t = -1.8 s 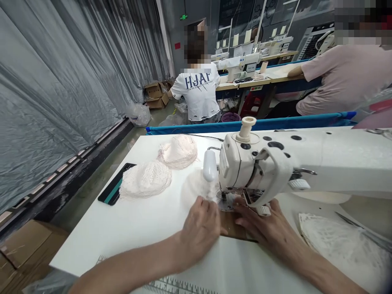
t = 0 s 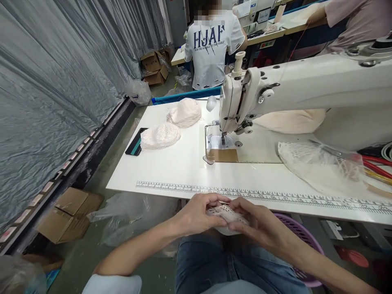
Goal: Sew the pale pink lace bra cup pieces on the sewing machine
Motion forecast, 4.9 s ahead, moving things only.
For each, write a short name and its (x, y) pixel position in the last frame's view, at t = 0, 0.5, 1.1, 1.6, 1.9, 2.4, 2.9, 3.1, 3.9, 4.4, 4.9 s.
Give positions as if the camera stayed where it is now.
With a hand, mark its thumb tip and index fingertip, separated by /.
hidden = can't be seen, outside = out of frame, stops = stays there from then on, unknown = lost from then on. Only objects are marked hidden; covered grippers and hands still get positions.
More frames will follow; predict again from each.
pale pink lace bra cup piece: (227, 218) (230, 222) (228, 224) (227, 220) (229, 221) (236, 227) (231, 223) (233, 224) (249, 237) (219, 188) (224, 158)
left hand: (229, 225)/(233, 204) (234, 230)/(236, 206) (227, 215)/(218, 216) (229, 217)/(223, 217) (224, 213)/(220, 217) (224, 214)/(223, 216) (232, 221)/(229, 218) (235, 221)/(229, 219) (250, 215)/(243, 213) (226, 168)/(221, 170) (219, 150)/(225, 155)
right hand: (231, 223)/(231, 214) (229, 208)/(239, 223) (240, 226)/(244, 235) (240, 224)/(247, 231) (247, 234)/(253, 236) (266, 252)/(262, 249) (243, 228)/(250, 234) (249, 236)/(254, 237) (260, 211)/(245, 212) (250, 181)/(240, 187) (234, 156)/(228, 161)

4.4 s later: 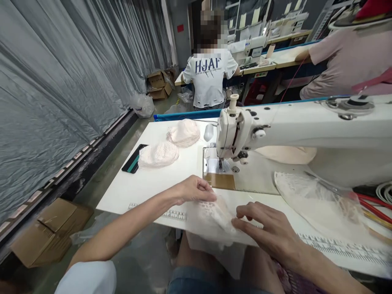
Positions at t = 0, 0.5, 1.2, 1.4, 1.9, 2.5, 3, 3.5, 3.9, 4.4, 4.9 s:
pale pink lace bra cup piece: (213, 220) (220, 184) (214, 176) (214, 175) (214, 167) (209, 160) (208, 217) (211, 223) (224, 246) (226, 256) (237, 290)
left hand: (221, 199)/(216, 200) (215, 175)/(221, 181) (214, 160)/(214, 167) (214, 160)/(219, 166) (224, 187)/(222, 178) (220, 185)/(219, 174) (218, 194)/(213, 188) (215, 205)/(211, 199) (226, 240)/(222, 231) (231, 259)/(227, 250) (234, 281)/(222, 274)
right hand: (246, 217)/(235, 222) (230, 184)/(224, 189) (235, 173)/(224, 171) (236, 173)/(224, 171) (234, 177)/(225, 174) (229, 177)/(225, 173) (218, 194)/(219, 186) (222, 203)/(223, 197) (230, 233)/(238, 244) (229, 256)/(240, 266) outside

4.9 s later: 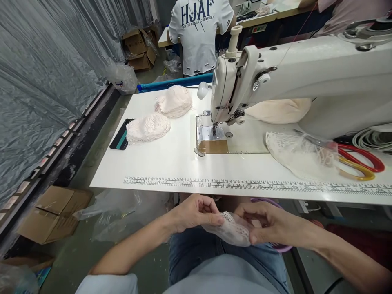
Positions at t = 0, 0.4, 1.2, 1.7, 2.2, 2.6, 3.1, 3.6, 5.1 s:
pale pink lace bra cup piece: (232, 229) (222, 220) (212, 202) (207, 155) (211, 146) (209, 141) (210, 142) (210, 143) (211, 138)
left hand: (230, 223)/(218, 220) (226, 225)/(220, 214) (212, 181)/(209, 185) (212, 142)/(211, 145) (212, 145)/(214, 149) (210, 147)/(213, 148) (211, 149)/(212, 149) (209, 148)/(212, 150) (214, 145)/(209, 146)
right hand: (243, 237)/(240, 233) (225, 219)/(234, 224) (219, 188)/(228, 200) (227, 147)/(214, 147) (228, 147)/(216, 146) (226, 151)/(214, 148) (229, 146)/(218, 146) (229, 144)/(221, 146) (224, 148)/(218, 147)

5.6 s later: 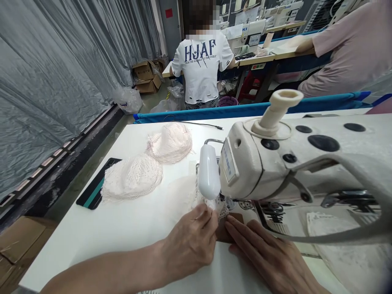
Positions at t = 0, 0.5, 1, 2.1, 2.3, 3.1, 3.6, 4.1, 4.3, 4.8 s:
pale pink lace bra cup piece: (202, 200) (201, 199) (204, 187) (173, 265) outside outside (186, 233) (203, 218) (181, 202) (178, 205)
left hand: (214, 232)/(214, 228) (216, 235)/(213, 229) (222, 228)/(211, 212) outside outside outside (209, 207)/(207, 205) (206, 190)/(210, 198) (218, 214)/(215, 214) (217, 214)/(215, 209)
right hand: (241, 244)/(227, 225) (238, 240)/(225, 222) (234, 238)/(224, 218) outside outside outside (240, 238)/(220, 230) (235, 232)/(215, 223) (247, 230)/(222, 221) (253, 235)/(225, 227)

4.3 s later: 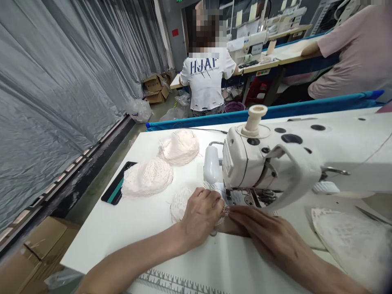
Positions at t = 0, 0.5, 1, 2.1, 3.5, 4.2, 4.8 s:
pale pink lace bra cup piece: (191, 198) (188, 201) (188, 201) (195, 182) (198, 176) (264, 255) outside
pale lace and mesh fabric piece: (354, 241) (354, 241) (354, 241) (354, 241) (354, 241) (376, 251) (363, 251)
left hand: (225, 210)/(222, 210) (224, 209)/(222, 205) (222, 209)/(224, 205) (223, 199)/(225, 198) (221, 196)/(226, 195) outside (243, 275)/(238, 253)
right hand: (252, 223)/(228, 215) (258, 228)/(232, 220) (254, 228)/(234, 222) (256, 224)/(236, 219) (241, 219)/(233, 215) outside outside

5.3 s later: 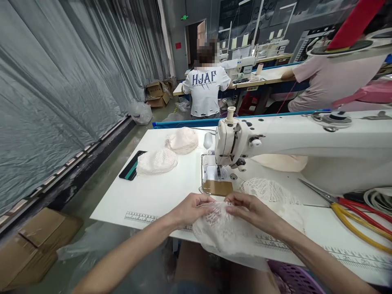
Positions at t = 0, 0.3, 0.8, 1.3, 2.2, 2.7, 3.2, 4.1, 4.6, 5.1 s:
pale pink lace bra cup piece: (224, 229) (223, 226) (234, 204) (229, 204) (221, 187) (223, 179) (224, 177) (222, 178) (223, 179) (221, 175)
left hand: (223, 208)/(223, 209) (224, 206)/(221, 204) (226, 186)/(223, 191) (216, 182)/(221, 182) (212, 175)/(217, 177) (223, 192)/(221, 187) (216, 184)/(219, 186) (216, 189)/(219, 193) (216, 190)/(220, 192) (222, 192)/(221, 187)
right hand: (227, 207)/(226, 208) (226, 200)/(223, 203) (246, 183)/(243, 180) (229, 183)/(230, 188) (230, 184)/(226, 179) (229, 207)/(225, 190) (231, 185)/(225, 185) (229, 197)/(225, 200) (227, 200)/(226, 201) (228, 197)/(226, 185)

